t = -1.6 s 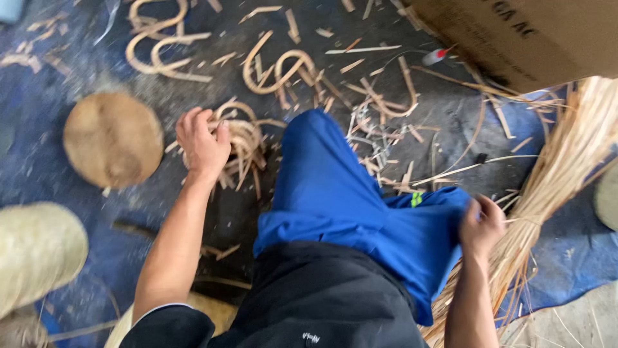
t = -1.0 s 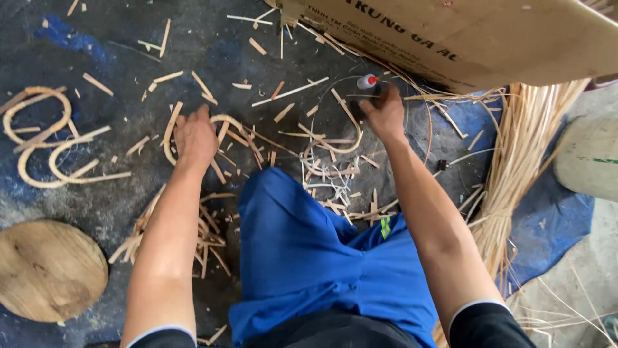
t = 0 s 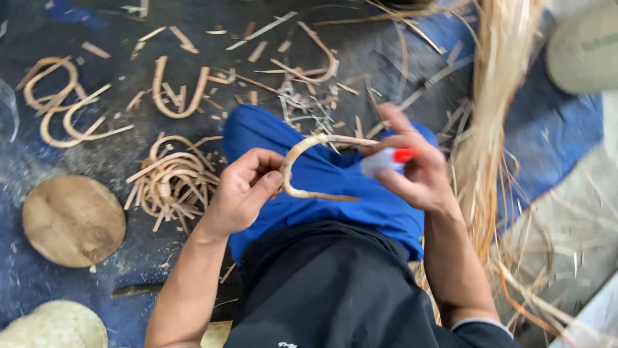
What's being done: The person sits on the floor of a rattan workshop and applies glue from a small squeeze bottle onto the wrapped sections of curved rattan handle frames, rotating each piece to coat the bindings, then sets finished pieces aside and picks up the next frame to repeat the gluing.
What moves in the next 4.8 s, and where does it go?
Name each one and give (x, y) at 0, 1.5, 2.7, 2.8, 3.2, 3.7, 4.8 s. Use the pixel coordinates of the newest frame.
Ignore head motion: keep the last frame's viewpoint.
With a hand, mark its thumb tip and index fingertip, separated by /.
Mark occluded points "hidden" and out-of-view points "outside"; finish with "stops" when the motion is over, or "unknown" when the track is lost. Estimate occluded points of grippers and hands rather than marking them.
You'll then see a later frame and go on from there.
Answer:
glue squeeze bottle with red cap: (384, 161) (465, 189) (441, 181) (440, 180) (438, 181) (435, 179) (428, 162)
U-shaped wrapped rattan handle with darker legs: (287, 166) (337, 182) (334, 179) (333, 179) (331, 179) (331, 178) (307, 164)
left hand: (279, 174)/(285, 166) (317, 204)/(316, 182) (318, 208)/(316, 183) (318, 207)/(316, 182) (318, 207)/(316, 183) (317, 206)/(315, 184) (302, 189)/(302, 175)
right hand: (380, 172)/(375, 147) (437, 233)/(448, 194) (425, 219)/(443, 187) (424, 218)/(443, 187) (427, 222)/(446, 190) (422, 218)/(444, 189) (446, 216)/(446, 182)

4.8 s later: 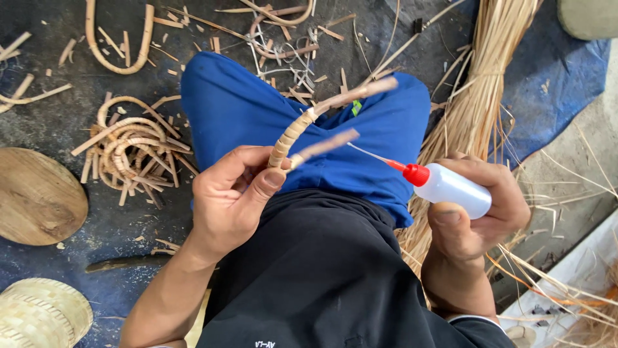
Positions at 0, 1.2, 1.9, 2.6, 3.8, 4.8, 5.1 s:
glue squeeze bottle with red cap: (448, 189) (443, 198) (438, 198) (453, 195) (487, 198) (478, 187) (476, 188)
U-shaped wrapped rattan handle with darker legs: (279, 157) (290, 171) (289, 173) (263, 151) (308, 205) (313, 211) (313, 211)
left hand: (281, 175)/(282, 156) (292, 184)/(290, 160) (290, 185)/(289, 162) (274, 173)/(274, 149) (305, 212)/(320, 214) (305, 223)/(324, 218) (309, 222)/(326, 218)
right hand: (451, 215)/(452, 168) (437, 209)/(447, 172) (428, 211)/(445, 172) (451, 222)/(460, 169) (495, 214)/(487, 166) (468, 199)/(480, 154) (463, 202)/(477, 157)

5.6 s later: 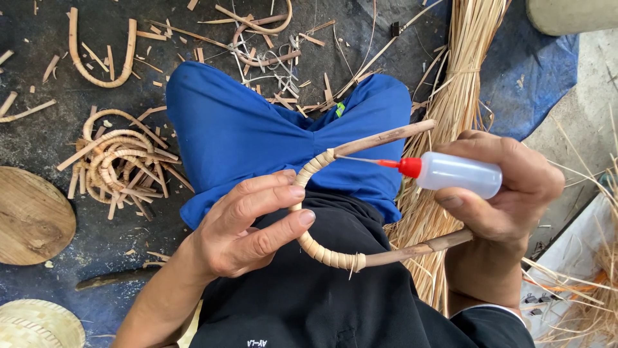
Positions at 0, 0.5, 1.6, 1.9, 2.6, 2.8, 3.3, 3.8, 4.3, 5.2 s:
glue squeeze bottle with red cap: (454, 174) (458, 112) (413, 108) (427, 142) (435, 197) (435, 202) (454, 199) (497, 203) (462, 194) (425, 170)
U-shaped wrapped rattan handle with darker legs: (296, 209) (139, 122) (22, 111) stops
U-shaped wrapped pale rattan handle: (104, 84) (104, 84) (128, 102) (230, 148) (230, 164) (231, 164) (231, 179) (292, 195) (298, 191) (232, 158)
left hand: (293, 222)/(310, 215) (144, 133)/(160, 129) (115, 92)/(113, 91) (225, 137)/(220, 130) (216, 158)/(221, 145) (205, 151)/(221, 149) (248, 194)/(224, 168) (310, 209)/(314, 209) (310, 208)/(313, 208) (239, 168)/(231, 148)
right hand: (444, 188)/(453, 146) (459, 130)/(456, 99) (411, 126)/(418, 106) (432, 161)/(429, 130) (443, 219)/(435, 174) (442, 227)/(434, 176) (467, 219)/(450, 176) (521, 234)/(495, 180) (482, 221)/(454, 178) (437, 187)/(418, 152)

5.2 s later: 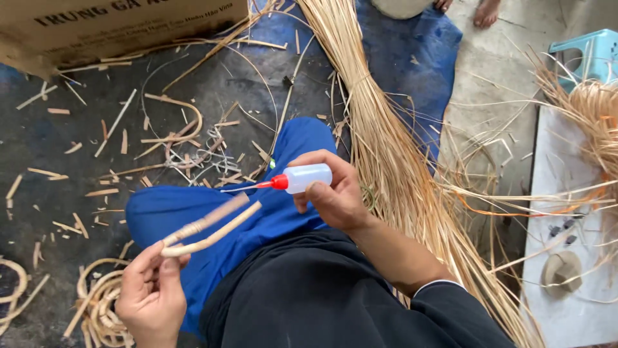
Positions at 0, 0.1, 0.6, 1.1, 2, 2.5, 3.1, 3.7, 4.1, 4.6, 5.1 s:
glue squeeze bottle with red cap: (304, 179) (302, 180) (319, 180) (315, 198) (311, 205) (309, 205) (311, 199) (309, 203) (307, 205) (315, 192) (313, 197)
U-shaped wrapped pale rattan handle: (167, 250) (156, 248) (205, 248) (196, 254) (197, 257) (197, 258) (191, 251) (189, 253) (188, 254) (152, 252) (135, 264)
left hand: (172, 257)/(159, 244) (165, 262)/(163, 251) (217, 254)/(185, 236) (208, 257)/(181, 255) (205, 255)/(182, 252) (205, 256)/(182, 253) (199, 253)/(179, 248) (196, 253)/(175, 253) (196, 255)/(176, 254) (167, 254)/(155, 248) (155, 265)/(141, 257)
right hand: (315, 188)/(296, 166) (311, 190)/(292, 167) (330, 194)/(316, 166) (313, 217)/(315, 178) (305, 221)/(314, 178) (303, 223)/(311, 180) (307, 215)/(311, 174) (304, 216)/(307, 178) (304, 218)/(306, 180) (314, 215)/(317, 173) (313, 218)/(316, 177)

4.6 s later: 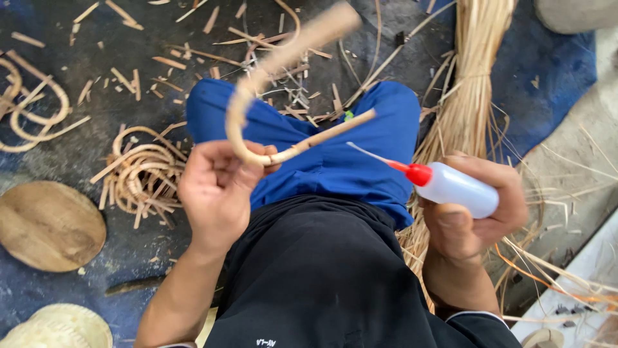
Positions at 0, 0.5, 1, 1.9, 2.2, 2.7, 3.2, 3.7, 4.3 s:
glue squeeze bottle with red cap: (454, 189) (441, 192) (410, 189) (403, 186) (401, 187) (404, 186) (399, 189) (441, 128) (497, 88)
U-shaped wrapped pale rattan handle: (241, 152) (229, 155) (232, 174) (236, 176) (235, 176) (239, 176) (239, 177) (228, 163) (222, 166)
left hand: (255, 163)/(244, 150) (247, 169)/(234, 152) (256, 186)/(236, 175) (257, 189)/(239, 178) (257, 190)/(238, 179) (260, 189)/(242, 178) (260, 188)/(241, 178) (242, 174)/(229, 161) (241, 178)/(224, 168)
right hand: (453, 215)/(456, 169) (440, 215)/(447, 171) (402, 199)/(419, 164) (392, 197)/(415, 160) (391, 196)/(410, 161) (392, 197)/(412, 164) (383, 195)/(408, 162) (468, 146)/(425, 128) (522, 102)/(470, 83)

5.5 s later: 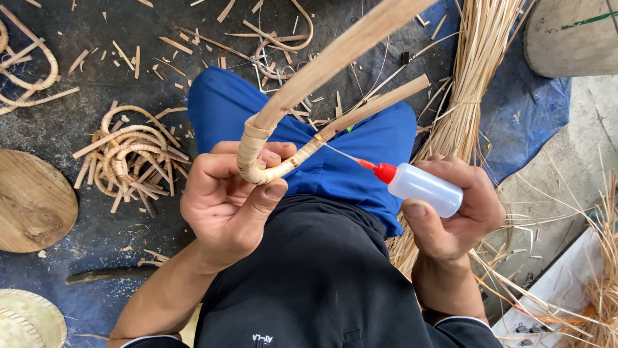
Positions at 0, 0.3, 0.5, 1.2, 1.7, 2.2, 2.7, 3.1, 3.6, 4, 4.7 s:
glue squeeze bottle with red cap: (421, 189) (419, 188) (418, 187) (426, 188) (412, 181) (427, 141) (422, 113) (441, 108) (444, 108) (445, 143) (441, 154)
U-shaped wrapped pale rattan handle: (253, 174) (253, 174) (253, 175) (258, 174) (257, 173) (249, 117) (82, 90) stops
U-shaped wrapped rattan handle with thin legs: hidden hidden hidden hidden hidden hidden hidden (131, 114) (55, 144) (170, 114) (282, 155)
left hand: (280, 188)/(254, 173) (281, 189)/(255, 174) (280, 189)/(254, 175) (281, 190)/(257, 174) (278, 188)/(251, 168) (238, 137)/(228, 125) (99, 127)/(87, 121) (154, 137)/(159, 133) (53, 174)/(41, 159) (184, 137)/(171, 105) (286, 173)/(285, 148)
right hand: (411, 198)/(428, 171) (408, 197)/(424, 173) (407, 198)/(423, 173) (416, 197)/(432, 173) (401, 187)/(418, 169) (431, 154)/(425, 142) (432, 130)/(424, 113) (460, 125)/(448, 110) (461, 126)/(451, 114) (471, 159)/(448, 134) (462, 172)/(436, 141)

